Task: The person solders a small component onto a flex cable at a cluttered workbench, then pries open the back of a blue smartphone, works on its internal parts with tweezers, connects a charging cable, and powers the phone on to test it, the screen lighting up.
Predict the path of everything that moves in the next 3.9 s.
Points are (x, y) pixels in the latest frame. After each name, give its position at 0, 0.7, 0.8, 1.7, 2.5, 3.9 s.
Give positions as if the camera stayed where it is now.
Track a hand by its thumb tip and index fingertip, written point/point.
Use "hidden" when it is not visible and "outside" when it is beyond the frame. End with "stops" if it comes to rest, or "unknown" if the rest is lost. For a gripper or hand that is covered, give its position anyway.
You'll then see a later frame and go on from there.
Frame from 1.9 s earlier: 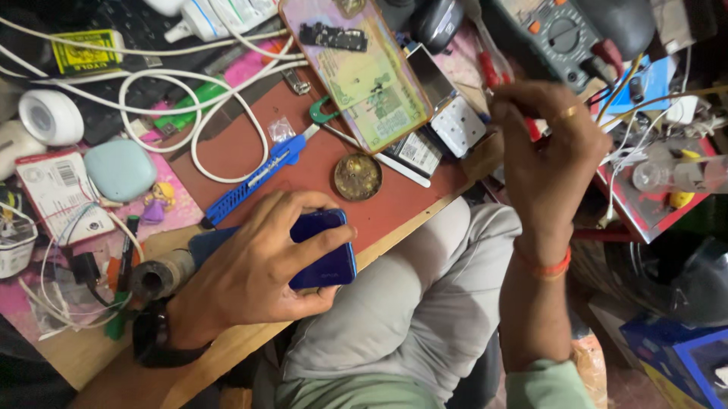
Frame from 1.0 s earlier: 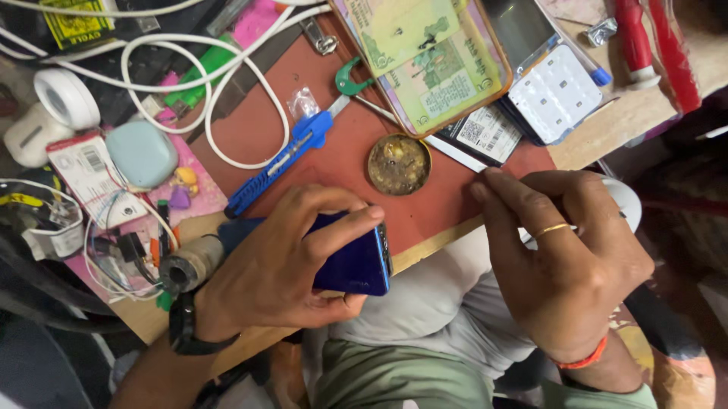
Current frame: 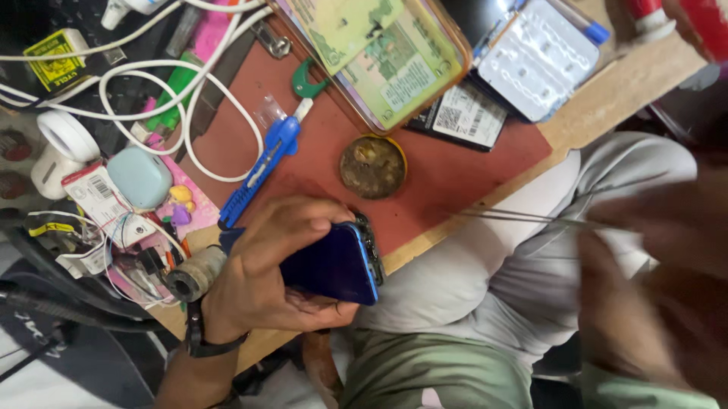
blue smartphone: (324, 264) (335, 262) (336, 261) (335, 253) (333, 254) (342, 245)
metal tweezers: (546, 219) (442, 301) (435, 300) (428, 291) (426, 290) (414, 280)
left hand: (355, 296)/(326, 222) (365, 289)/(330, 227) (366, 288)/(329, 227) (360, 281)/(329, 212) (363, 282)/(332, 215) (370, 286)/(338, 208)
right hand: (530, 260)/(571, 229) (411, 271)/(421, 261) (406, 270)/(419, 263) (407, 253)/(407, 242) (405, 255)/(403, 242) (417, 271)/(410, 234)

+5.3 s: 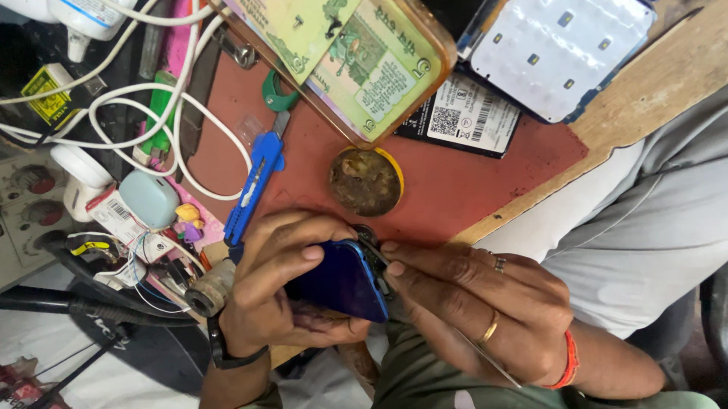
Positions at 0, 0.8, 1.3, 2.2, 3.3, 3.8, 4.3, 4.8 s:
blue smartphone: (338, 281) (337, 279) (337, 277) outside outside outside outside outside
metal tweezers: (441, 316) (433, 305) (432, 310) (341, 368) outside outside outside outside
left hand: (374, 307)/(317, 246) (376, 315)/(312, 246) (379, 316)/(309, 248) outside outside outside outside outside
right hand: (406, 282)/(404, 266) (407, 282)/(406, 264) (412, 282)/(406, 266) outside/(311, 408) outside outside outside outside

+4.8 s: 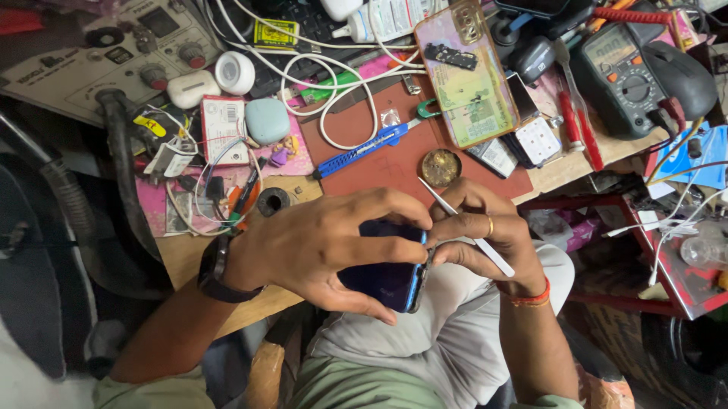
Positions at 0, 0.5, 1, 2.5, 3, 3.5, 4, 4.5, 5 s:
blue smartphone: (378, 270) (378, 272) (378, 261) (219, 233) (212, 234) (228, 236) (214, 241) (237, 248) (258, 247)
metal tweezers: (466, 227) (466, 230) (462, 223) (333, 201) stops
white charging cable: (330, 89) (330, 89) (330, 89) (330, 89) (330, 89) (328, 79) (301, 58) (330, 79) (327, 79)
left hand: (391, 326)/(421, 259) (392, 320)/(418, 273) (381, 313)/(407, 275) (271, 279)/(210, 245) (266, 276)/(206, 241) (278, 284)/(223, 243) (269, 296)/(215, 252) (283, 294)/(230, 263) (298, 298)/(253, 258)
right hand: (431, 267)/(428, 238) (432, 270)/(428, 239) (432, 262)/(429, 234) (393, 115)/(393, 98) (386, 49)/(392, 49) (371, 11)/outside (303, 49)/(287, 17) (390, 24)/outside (384, 3)/outside

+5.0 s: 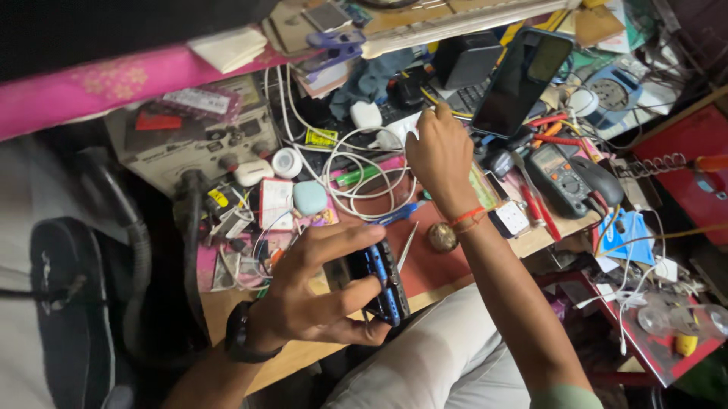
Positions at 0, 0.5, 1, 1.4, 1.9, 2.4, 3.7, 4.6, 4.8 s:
blue smartphone: (370, 278) (375, 288) (400, 277) (402, 269) (401, 256) (401, 246) (399, 244) (375, 266) (373, 266)
white charging cable: (362, 176) (364, 176) (377, 183) (379, 185) (383, 182) (383, 175) (379, 176) (390, 169) (393, 168)
left hand: (392, 319)/(374, 282) (396, 328)/(375, 292) (413, 321)/(402, 280) (419, 311)/(406, 272) (423, 290)/(409, 253) (422, 274)/(410, 240) (419, 270)/(405, 239) (352, 225)/(409, 203) (348, 227)/(409, 216)
right hand: (414, 132)/(424, 125) (413, 133)/(420, 128) (452, 263)/(463, 259) (468, 272)/(439, 247) (482, 270)/(438, 245) (459, 259)/(428, 230) (448, 252)/(412, 228) (469, 222)/(479, 214) (460, 223)/(468, 217)

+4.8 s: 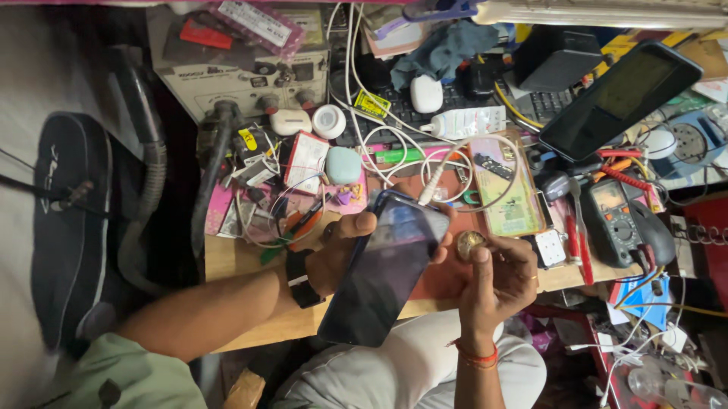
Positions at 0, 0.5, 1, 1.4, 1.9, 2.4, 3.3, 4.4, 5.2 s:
blue smartphone: (382, 268) (383, 271) (391, 269) (395, 262) (400, 277) (398, 280) (398, 281) (372, 334) (375, 327)
white charging cable: (432, 165) (437, 174) (445, 174) (441, 171) (449, 182) (449, 182) (441, 181) (426, 183) (401, 159)
left hand: (367, 220)/(435, 224) (372, 224)/(431, 248) (389, 217)/(418, 233) (387, 221)/(435, 215) (404, 236)/(440, 214) (398, 245)/(432, 233) (406, 248)/(447, 239) (378, 311)/(430, 308) (368, 324)/(413, 311)
right hand: (487, 246)/(497, 242) (487, 244)/(490, 241) (490, 245)/(489, 245) (496, 247)/(493, 251) (471, 194)/(459, 196) (470, 191)/(465, 200) (514, 217)/(484, 209) (568, 263)/(481, 276) (401, 123)/(356, 105)

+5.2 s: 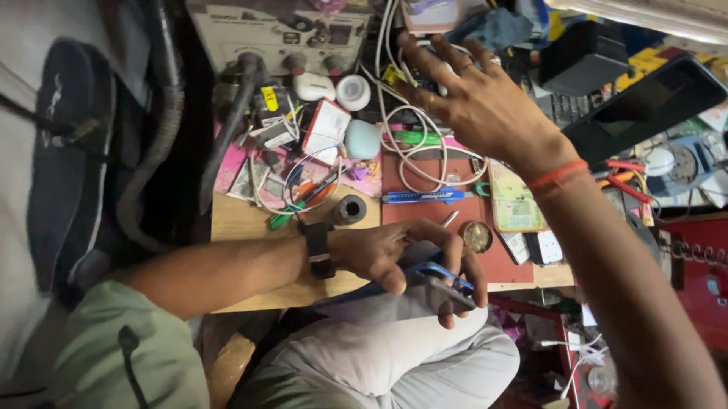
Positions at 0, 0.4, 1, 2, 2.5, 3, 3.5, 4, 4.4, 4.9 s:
blue smartphone: (398, 295) (408, 264) (464, 289) (434, 265) (443, 260) (449, 261) stops
metal tweezers: (449, 219) (502, 213) (572, 204) (568, 208) stops
small black phone component: (507, 164) (507, 164) (507, 164) (513, 167) (510, 229) (508, 260) (504, 282) (450, 292) (442, 290) (440, 291)
left hand: (395, 291)/(433, 285) (369, 309)/(417, 265) (462, 329)/(488, 296) (442, 295)/(465, 271) (440, 293)/(473, 266) (448, 294)/(479, 254) (446, 293)/(479, 255) stops
right hand: (435, 103)/(395, 79) (445, 249)/(435, 215) (580, 223)/(585, 213) (531, 181)/(538, 176) (526, 235)/(545, 233) (525, 265)/(542, 274) (515, 293)/(525, 296) (463, 312)/(465, 304) (455, 308)/(457, 299) (451, 304)/(451, 293)

